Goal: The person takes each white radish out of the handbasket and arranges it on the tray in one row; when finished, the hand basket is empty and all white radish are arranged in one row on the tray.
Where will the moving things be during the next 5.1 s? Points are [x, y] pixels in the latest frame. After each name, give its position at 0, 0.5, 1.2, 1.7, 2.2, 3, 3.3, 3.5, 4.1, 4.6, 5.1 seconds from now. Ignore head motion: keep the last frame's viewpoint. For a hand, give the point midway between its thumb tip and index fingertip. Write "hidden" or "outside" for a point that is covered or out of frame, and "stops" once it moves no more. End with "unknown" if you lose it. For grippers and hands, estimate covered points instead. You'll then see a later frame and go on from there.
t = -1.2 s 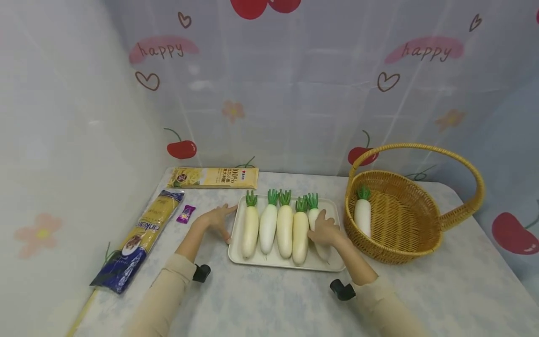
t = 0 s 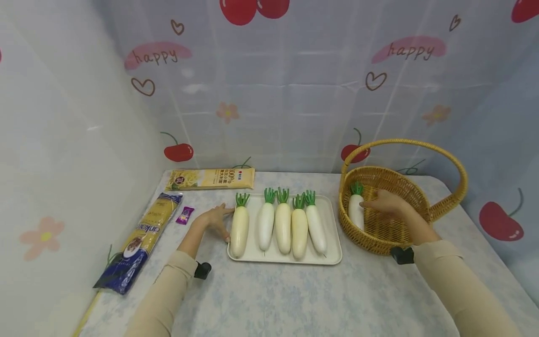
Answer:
white radish with green leaves: [356, 211] [356, 209] [362, 205] [378, 200] [381, 212] [365, 223] [349, 226] [338, 224] [319, 212] [323, 211] hidden
right hand: [372, 199] [357, 210] [364, 197] [378, 188] [382, 196] [367, 207] [351, 209] [339, 208] [325, 203] [329, 203] unknown

